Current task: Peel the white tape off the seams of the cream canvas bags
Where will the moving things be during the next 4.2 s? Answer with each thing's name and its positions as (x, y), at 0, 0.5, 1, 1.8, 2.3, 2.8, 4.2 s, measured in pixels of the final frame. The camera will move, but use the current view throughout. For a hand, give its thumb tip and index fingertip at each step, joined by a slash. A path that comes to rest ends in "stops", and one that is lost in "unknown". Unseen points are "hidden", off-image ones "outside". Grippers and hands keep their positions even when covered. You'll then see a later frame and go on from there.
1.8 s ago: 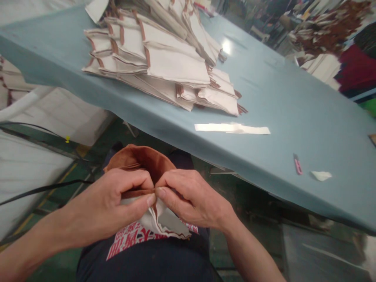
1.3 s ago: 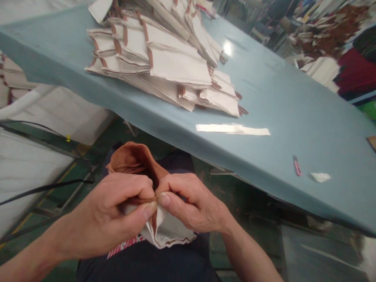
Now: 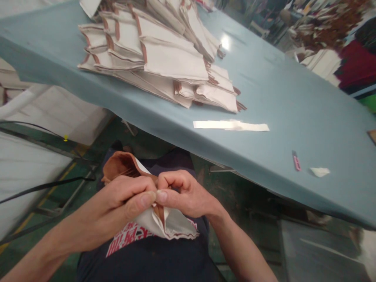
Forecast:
cream canvas bag with brown lining: (154, 205) (147, 186) (150, 199) (149, 199) (159, 189) (165, 183) (170, 188)
left hand: (154, 192)/(147, 215) (152, 167)/(142, 191) (149, 185)/(132, 207) (123, 180)/(113, 204) (119, 156)/(141, 189) (142, 173)/(132, 190) (163, 184)/(153, 201)
right hand: (140, 211)/(170, 201) (148, 166)/(167, 185) (149, 194)/(167, 200) (162, 187)/(166, 195) (180, 172)/(185, 184) (188, 162)/(191, 175) (174, 182)/(180, 192)

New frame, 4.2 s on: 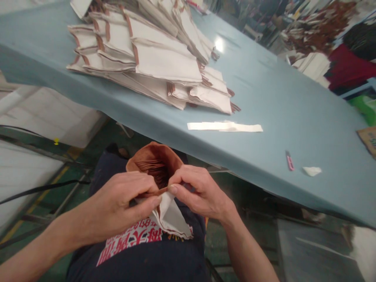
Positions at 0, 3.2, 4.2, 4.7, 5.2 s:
cream canvas bag with brown lining: (162, 193) (148, 205) (154, 207) (150, 226) (165, 180)
left hand: (154, 188)/(143, 206) (202, 261)/outside (186, 270)/outside unknown
right hand: (166, 186)/(171, 196) (147, 167)/(155, 167) (165, 167)/(150, 175) (183, 172)/(174, 176) (130, 194)/(125, 197)

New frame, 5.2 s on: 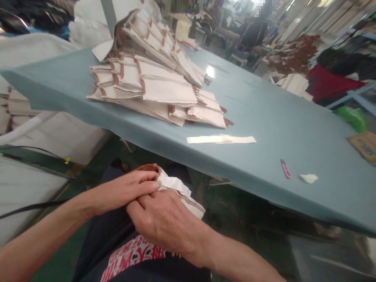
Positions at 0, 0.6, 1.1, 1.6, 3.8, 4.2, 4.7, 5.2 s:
cream canvas bag with brown lining: (169, 190) (155, 184) (154, 196) (157, 200) (150, 215) (150, 216) (151, 218) (153, 215)
right hand: (139, 203)/(133, 207) (134, 229)/(126, 228) (156, 172)/(156, 183) (157, 195)/(167, 199) (144, 209)/(173, 213) (150, 208)/(161, 217) (142, 212)/(161, 214) (155, 202)/(163, 206)

